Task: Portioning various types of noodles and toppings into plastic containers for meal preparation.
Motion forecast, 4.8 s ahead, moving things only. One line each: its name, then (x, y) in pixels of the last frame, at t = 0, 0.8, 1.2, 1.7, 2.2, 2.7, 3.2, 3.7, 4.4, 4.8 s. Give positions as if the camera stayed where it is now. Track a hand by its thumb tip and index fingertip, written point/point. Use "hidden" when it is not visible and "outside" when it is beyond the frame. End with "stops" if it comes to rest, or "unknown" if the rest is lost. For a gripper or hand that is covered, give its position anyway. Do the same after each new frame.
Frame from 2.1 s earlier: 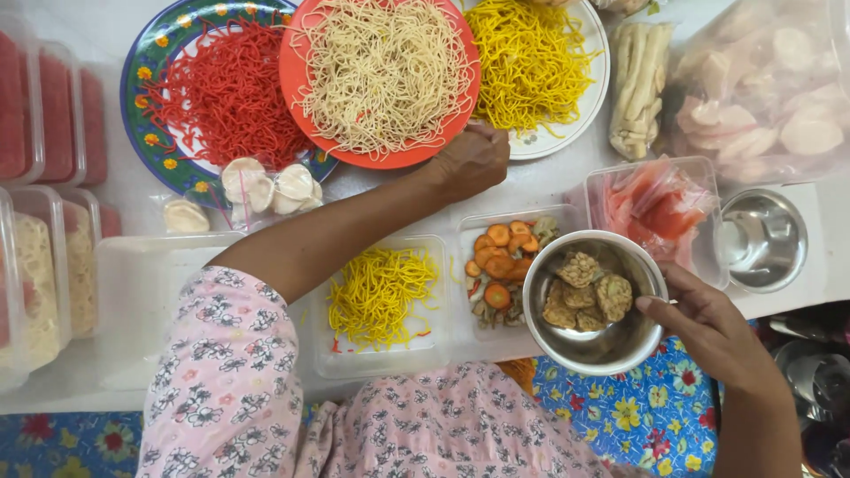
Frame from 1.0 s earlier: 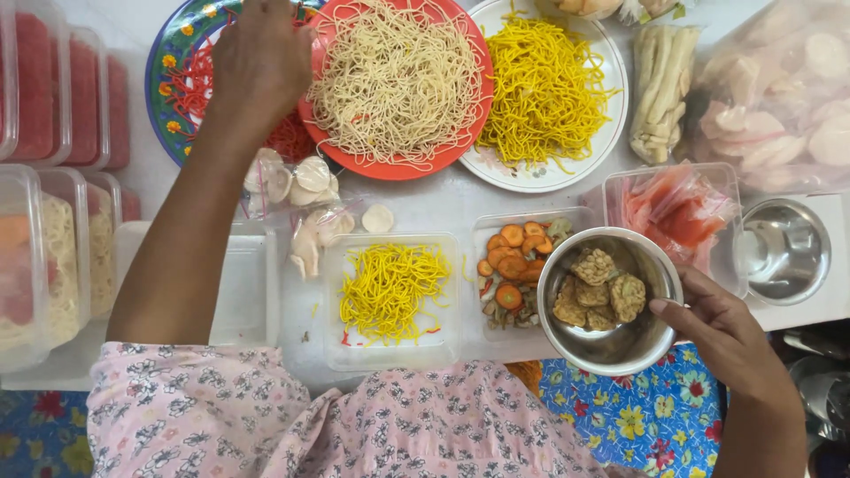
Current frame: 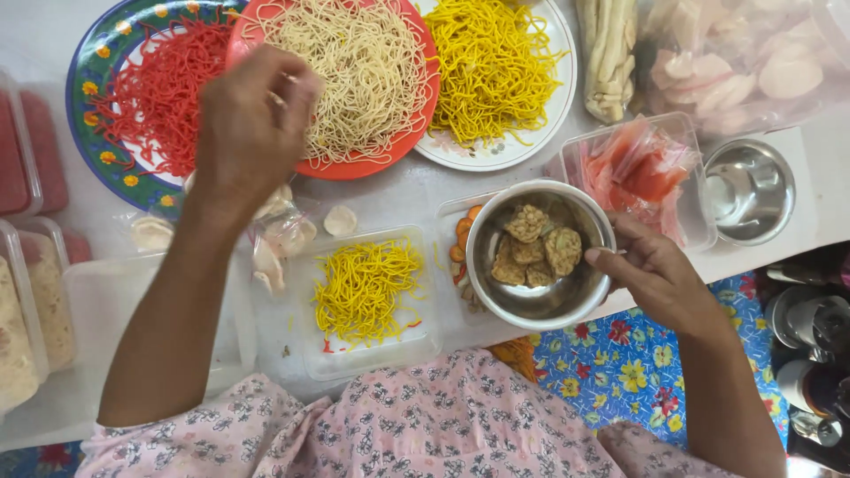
steel bowl with fried patties: (541, 255) (528, 108) (584, 71) (518, 129) (541, 131) (555, 129) (565, 115) (576, 105) stops
clear tub of red sauce packets: (635, 183) (635, 183) (636, 197) (645, 199) (659, 210) (667, 215) (669, 215) (670, 214) (660, 214) (660, 214)
left hand: (317, 91)/(316, 90) (480, 112)/(474, 109) (539, 81)/(533, 77) (477, 132)/(467, 126) (508, 134)/(499, 128) (516, 133)/(507, 122) (528, 125)/(513, 109) (542, 123)/(525, 111) (379, 211)/(377, 208) (288, 278)/(271, 266)
right hand: (588, 254)/(572, 221) (696, 218)/(721, 190) (709, 237)/(714, 211) (725, 237)/(720, 222) (730, 252)/(732, 235) (733, 259)/(742, 246) (739, 260)/(740, 251) (741, 261)/(746, 255) (513, 324)/(495, 296) (445, 296)/(435, 261)

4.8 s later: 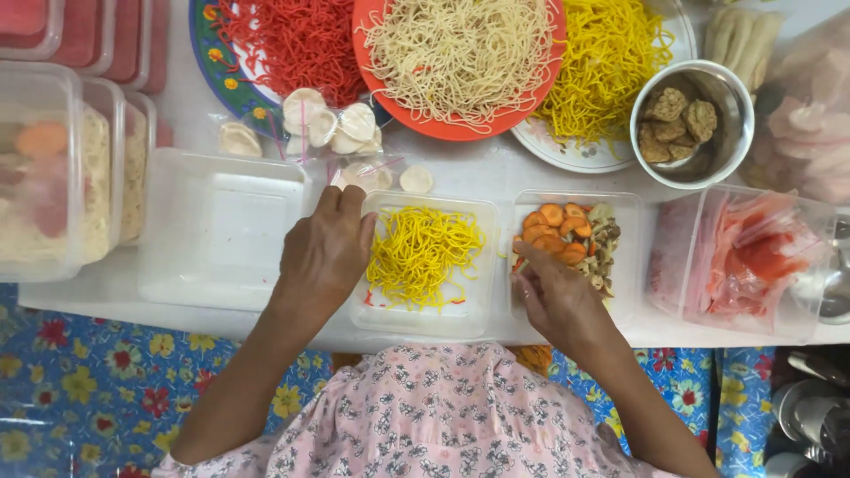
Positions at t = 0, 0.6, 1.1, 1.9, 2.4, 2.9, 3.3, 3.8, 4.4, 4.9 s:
clear container for yellow noodles: (425, 264) (426, 250) (419, 243) stops
small portion of yellow noodles: (421, 252) (422, 239) (420, 233) (414, 230) (411, 228) (414, 226) (413, 223) (415, 227) (410, 232) (413, 234)
left hand: (371, 217)/(359, 200) (358, 191)/(351, 195) (373, 198)/(360, 186) (384, 224)/(379, 210) (379, 224)/(385, 201) (395, 250)/(399, 234) (386, 242)/(391, 236) (396, 268)/(407, 248) (382, 241)/(383, 223) (397, 228)/(394, 217)
right hand: (514, 279)/(513, 243) (503, 266)/(502, 235) (497, 257)/(502, 223) (462, 224)/(457, 208) (458, 226)/(444, 200) (425, 254)/(426, 239) (464, 243)/(456, 235) (440, 265)/(437, 246) (448, 236)/(434, 219) (441, 235)/(437, 205)

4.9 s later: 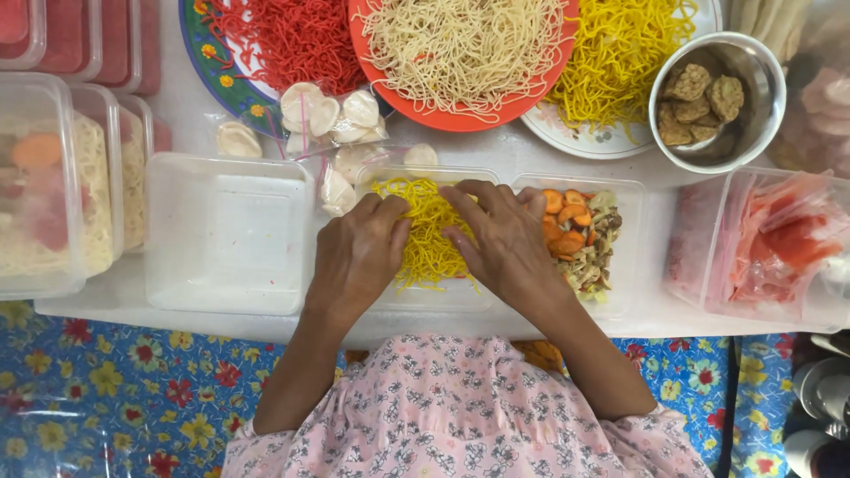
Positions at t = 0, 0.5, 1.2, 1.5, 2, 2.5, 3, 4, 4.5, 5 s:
clear container of carrots and mushrooms: (576, 242) (572, 243) (574, 226) stops
left hand: (406, 225)/(402, 213) (403, 228)/(393, 215) (396, 225)/(395, 208) (411, 233)/(406, 208) (393, 231)/(396, 202) (411, 227)/(412, 204) (409, 224)/(418, 211) (396, 241)/(403, 218) (402, 263)/(402, 254) (421, 222)/(420, 214)
right hand: (452, 230)/(447, 200) (549, 311)/(543, 303) (532, 303)/(530, 284) (480, 258)/(475, 246) (449, 224)/(452, 206) (466, 227)/(454, 202) (465, 228)/(465, 219) (455, 262)/(446, 229) (456, 281)/(452, 271) (464, 224)/(457, 210)

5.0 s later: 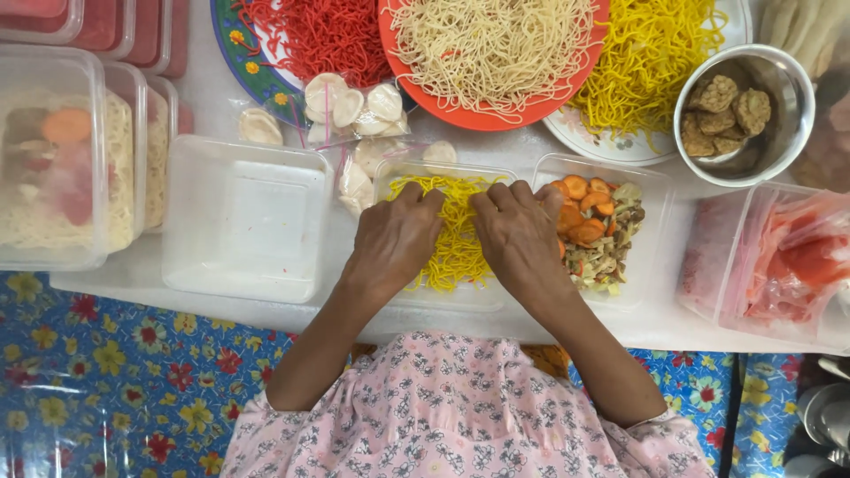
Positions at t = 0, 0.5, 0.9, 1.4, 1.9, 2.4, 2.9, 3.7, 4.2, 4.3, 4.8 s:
left hand: (437, 217)/(437, 210) (421, 219)/(428, 193) (417, 208)/(419, 203) (419, 213)/(423, 203) (387, 213)/(395, 201) (397, 199)/(407, 193) (404, 225)/(412, 216) (424, 227)/(426, 222) (426, 250)/(428, 245) (421, 243)/(420, 241) (419, 270)/(426, 265)
right hand: (479, 222)/(474, 207) (485, 231)/(474, 201) (477, 221)/(472, 212) (477, 224)/(472, 203) (480, 216)/(468, 207) (474, 211)/(466, 197) (465, 225)/(465, 215) (470, 241)/(466, 226) (465, 257)/(467, 244) (472, 249)/(472, 240) (459, 274)/(458, 264)

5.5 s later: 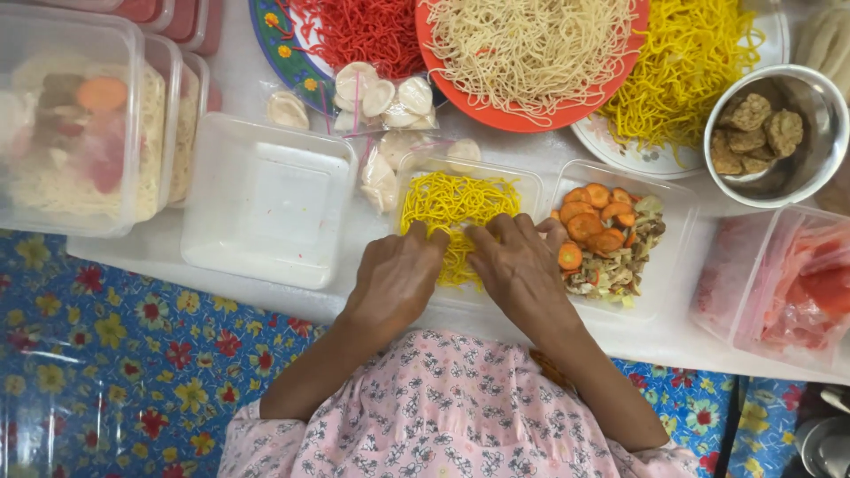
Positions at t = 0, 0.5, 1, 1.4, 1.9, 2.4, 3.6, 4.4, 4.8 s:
small portion of yellow noodles: (460, 222) (458, 224) (458, 224) (461, 228) (464, 225) (462, 229) (462, 227) (473, 227) (475, 230)
left hand: (427, 263)/(436, 252) (427, 263)/(431, 259) (422, 259)/(426, 255) (424, 227)/(429, 215) (456, 232)/(458, 223) (435, 216)/(441, 203) (427, 197)/(430, 182) (451, 211)/(445, 199) (465, 198)/(458, 203)
right hand: (474, 259)/(468, 237) (495, 275)/(494, 265) (474, 266)/(473, 259) (495, 234)/(480, 212) (481, 234)/(478, 223) (480, 225)/(482, 201) (495, 207)/(489, 190) (511, 217)/(508, 185) (504, 212)/(502, 200)

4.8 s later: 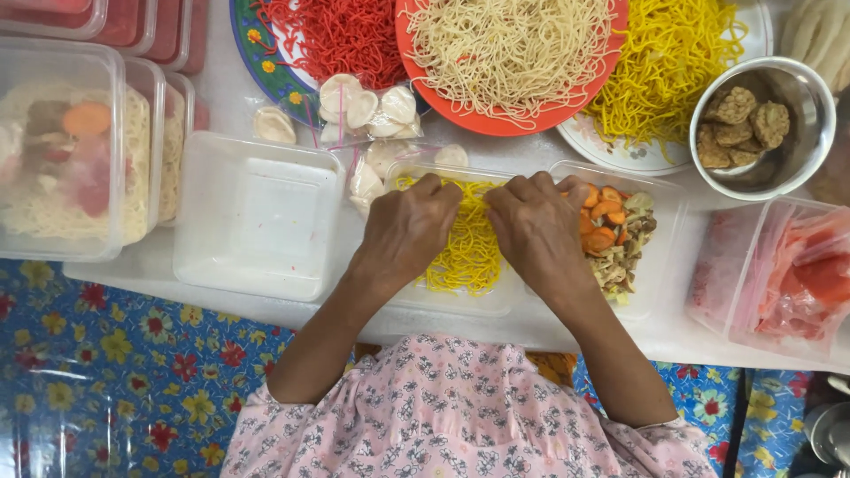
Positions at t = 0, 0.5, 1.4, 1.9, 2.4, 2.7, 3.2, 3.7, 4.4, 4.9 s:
small portion of yellow noodles: (464, 235) (458, 234) (451, 231) (452, 230) (448, 227) (447, 227) (446, 227) (448, 230) stops
left hand: (452, 204)/(445, 209) (432, 222)/(436, 209) (423, 239)/(427, 239) (432, 243)/(437, 237) (412, 258)/(413, 259) (398, 251)/(395, 249) (404, 262)/(408, 262) (415, 256)/(420, 251) (429, 214)/(426, 213) (436, 223)/(436, 215)
right hand: (492, 216)/(490, 204) (484, 212)/(484, 203) (473, 244)/(476, 234) (476, 246)/(478, 241) (458, 276)/(461, 268) (450, 263)/(446, 251) (454, 263)/(458, 257) (464, 265)/(466, 255) (482, 229)/(484, 213) (473, 241)/(467, 217)

